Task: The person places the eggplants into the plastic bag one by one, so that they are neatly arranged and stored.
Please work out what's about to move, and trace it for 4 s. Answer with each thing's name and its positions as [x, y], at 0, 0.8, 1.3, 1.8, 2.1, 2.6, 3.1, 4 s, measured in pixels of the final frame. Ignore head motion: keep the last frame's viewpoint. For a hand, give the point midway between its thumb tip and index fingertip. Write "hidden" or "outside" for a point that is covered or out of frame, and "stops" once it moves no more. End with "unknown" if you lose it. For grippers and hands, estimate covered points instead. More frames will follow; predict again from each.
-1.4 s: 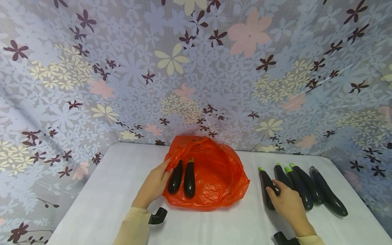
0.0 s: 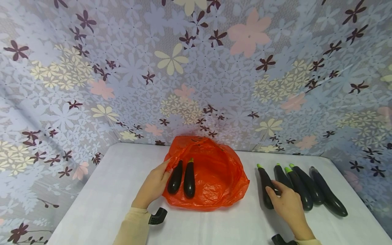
dark purple eggplant with green stem: [266, 186] [263, 184] [263, 183] [259, 187] [253, 190] [244, 194] [233, 192] [222, 188]
right hand: [274, 183] [272, 180] [271, 180] [267, 183] [261, 187] [251, 190] [240, 188] [229, 184]

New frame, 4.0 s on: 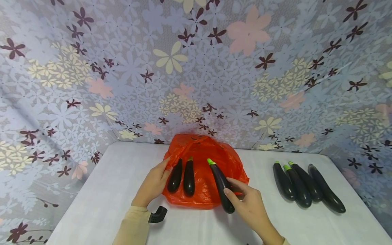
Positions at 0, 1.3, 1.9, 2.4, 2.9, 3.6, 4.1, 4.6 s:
dark purple eggplant with green stem: [222, 186] [209, 180] [206, 177] [204, 175] stops
right hand: [228, 182] [215, 176] [214, 172] [211, 171] stops

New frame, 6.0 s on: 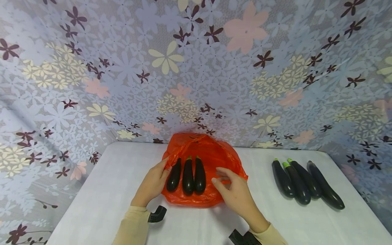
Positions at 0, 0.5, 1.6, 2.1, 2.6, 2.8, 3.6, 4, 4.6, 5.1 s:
right hand: [218, 173] [230, 174] [260, 171] [271, 168] [282, 167] [284, 167] [288, 168] [289, 170] [287, 175] [285, 177]

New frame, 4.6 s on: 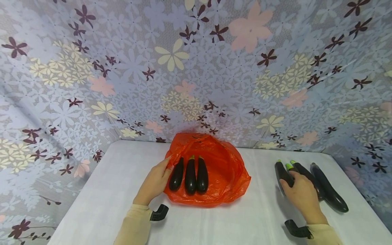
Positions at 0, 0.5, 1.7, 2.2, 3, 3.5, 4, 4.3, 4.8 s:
dark purple eggplant with green stem: [284, 178] [284, 177] [282, 175] [281, 175] [276, 175] [274, 171] [270, 170] [268, 170] [262, 178]
right hand: [290, 176] [288, 178] [288, 177] [287, 177] [282, 177] [279, 176] [277, 178] [273, 179] [265, 184]

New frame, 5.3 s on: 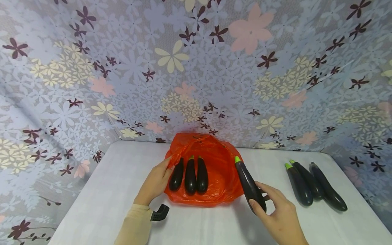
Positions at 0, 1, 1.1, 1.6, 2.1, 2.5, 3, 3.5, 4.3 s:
dark purple eggplant with green stem: [250, 186] [230, 187] [229, 187] [223, 183] [219, 177] [218, 175] [216, 173] stops
right hand: [255, 190] [236, 188] [234, 187] [229, 184] [224, 176] [224, 174] [222, 172] stops

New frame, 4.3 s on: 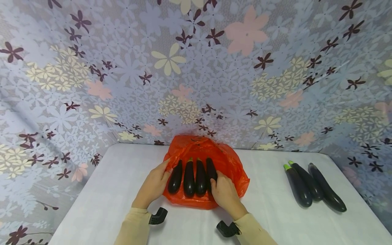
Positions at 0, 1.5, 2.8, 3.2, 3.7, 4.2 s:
right hand: [218, 175] [223, 178] [268, 179] [281, 180] [293, 179] [302, 178]

